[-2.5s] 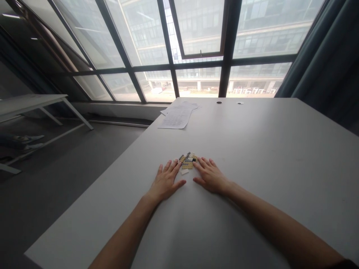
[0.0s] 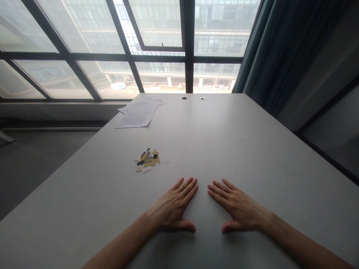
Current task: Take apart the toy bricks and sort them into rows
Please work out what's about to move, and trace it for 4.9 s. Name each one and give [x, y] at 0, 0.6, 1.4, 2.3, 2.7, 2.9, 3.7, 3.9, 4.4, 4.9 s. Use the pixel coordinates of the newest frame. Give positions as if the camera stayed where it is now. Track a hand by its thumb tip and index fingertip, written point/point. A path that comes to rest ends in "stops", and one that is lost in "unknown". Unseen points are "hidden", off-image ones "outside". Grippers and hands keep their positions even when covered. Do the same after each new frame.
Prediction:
pile of toy bricks: [148, 160] [149, 158] [196, 162] [189, 155] [194, 154] [195, 154] [198, 156] [200, 155] stops
left hand: [195, 230]/[201, 187] [152, 159]/[146, 149] [200, 168]/[200, 153] [183, 160]/[182, 150] [188, 153]/[191, 141] [184, 158]/[186, 147] [196, 163]/[196, 149] [197, 159]/[198, 148] [192, 158]/[194, 150] [196, 155]/[190, 155]
right hand: [222, 231]/[208, 194] [206, 208]/[202, 193] [189, 178]/[195, 154] [186, 165]/[187, 151] [190, 165]/[193, 148] [190, 164]/[197, 145] [196, 165]/[202, 150] [198, 162]/[203, 149] [203, 159]/[203, 149] [203, 159]/[203, 149]

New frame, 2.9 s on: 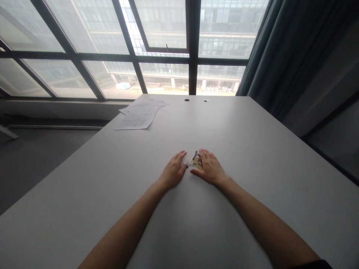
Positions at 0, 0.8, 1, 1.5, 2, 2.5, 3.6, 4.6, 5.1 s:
left hand: [185, 165]/[187, 152] [197, 171]/[198, 156] [199, 166]/[200, 154] [193, 165]/[196, 156] [198, 161]/[192, 161] [195, 162]/[191, 162] [196, 179]/[193, 171] [190, 178]/[195, 171] [196, 184]/[198, 182]
right hand: [191, 171]/[199, 151] [198, 173]/[204, 156] [200, 170]/[205, 155] [205, 167]/[205, 155] [205, 167]/[205, 156] [209, 163]/[208, 154] [197, 181]/[195, 179] [195, 180]/[199, 177] [199, 174]/[202, 172]

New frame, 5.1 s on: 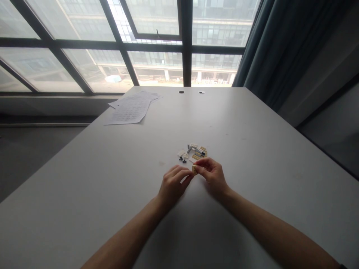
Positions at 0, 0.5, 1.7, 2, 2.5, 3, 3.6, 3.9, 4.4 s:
short tan brick plate: [194, 170] [193, 172] [190, 170] [192, 172] [191, 172] [186, 171] [176, 172] stops
left hand: [192, 176]/[194, 175] [192, 176]/[194, 168] [188, 173]/[188, 164] [189, 176]/[192, 172] [193, 178]/[191, 171] [184, 173]/[189, 168] [177, 175]/[178, 163] [175, 176]/[178, 168] [174, 177]/[177, 165]
right hand: [195, 167]/[197, 164] [195, 168]/[197, 166] [194, 172]/[189, 168] [197, 169]/[193, 176] [194, 170]/[192, 167] [195, 169]/[194, 165] [211, 156]/[210, 152] [216, 153]/[215, 148] [210, 149]/[202, 144]

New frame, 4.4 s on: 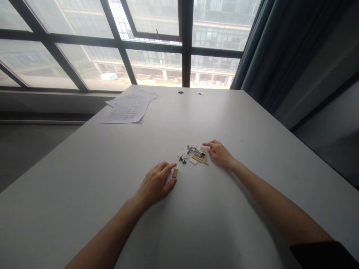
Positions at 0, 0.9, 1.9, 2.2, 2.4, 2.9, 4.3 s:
gray brick strip: hidden hidden [184, 155] [181, 173] [180, 174] [181, 174] [179, 165]
left hand: [174, 178]/[177, 165] [171, 178]/[177, 167] [172, 178]/[177, 170] [172, 178]/[177, 170] [172, 178]/[178, 170] [173, 178]/[177, 169] [174, 167]/[177, 166]
right hand: [209, 150]/[202, 145] [208, 149]/[203, 147] [186, 156]/[182, 154] [180, 176]/[176, 172] [180, 179]/[175, 169] [179, 180]/[180, 171] [182, 167]/[181, 163]

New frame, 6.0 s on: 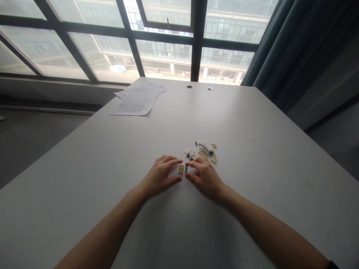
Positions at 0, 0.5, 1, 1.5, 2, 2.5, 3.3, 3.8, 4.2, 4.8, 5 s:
long tan brick plate: [203, 155] [203, 155] [203, 155] [203, 155] [203, 155] [203, 155] [203, 155] [203, 155] [205, 155] [201, 168] [196, 175]
left hand: [181, 177]/[183, 163] [182, 175]/[184, 165] [184, 177]/[186, 164] [183, 176]/[185, 166] [184, 177]/[185, 162] [183, 171]/[183, 160] [182, 167]/[181, 161] [192, 166]/[189, 158] [207, 158]/[203, 150] [201, 172]/[204, 163] [195, 180]/[199, 175]
right hand: [188, 174]/[185, 165] [184, 176]/[183, 164] [191, 168]/[187, 162] [191, 168]/[188, 163] [210, 147]/[209, 145] [195, 159]/[193, 155] [214, 154]/[213, 152] [214, 154]/[214, 152] [211, 158]/[208, 154] stops

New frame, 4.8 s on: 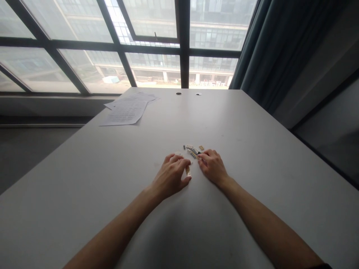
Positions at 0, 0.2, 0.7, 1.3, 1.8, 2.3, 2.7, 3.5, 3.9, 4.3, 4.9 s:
long tan brick plate: [188, 170] [184, 178] stops
thin tan brick strip: hidden hidden hidden [198, 156] [189, 179] [190, 177] [191, 178] [188, 176] [187, 177] [188, 177] [185, 175]
left hand: [189, 175]/[191, 166] [183, 183]/[187, 177] [179, 190]/[186, 187] [181, 190]/[186, 187] [182, 189]/[187, 186] [181, 190]/[187, 186] [181, 190]/[187, 186] [181, 190]/[187, 184] [180, 188]/[183, 186] [179, 186]/[182, 186] [184, 189]/[179, 174]
right hand: [199, 160]/[197, 157] [198, 161]/[195, 159] [199, 157]/[199, 158] [198, 157]/[197, 158] [193, 181]/[188, 176] [193, 179]/[190, 174] [196, 182]/[187, 174] [189, 183]/[186, 170] [184, 185]/[185, 170] [182, 183]/[186, 173] [190, 173]/[180, 181]

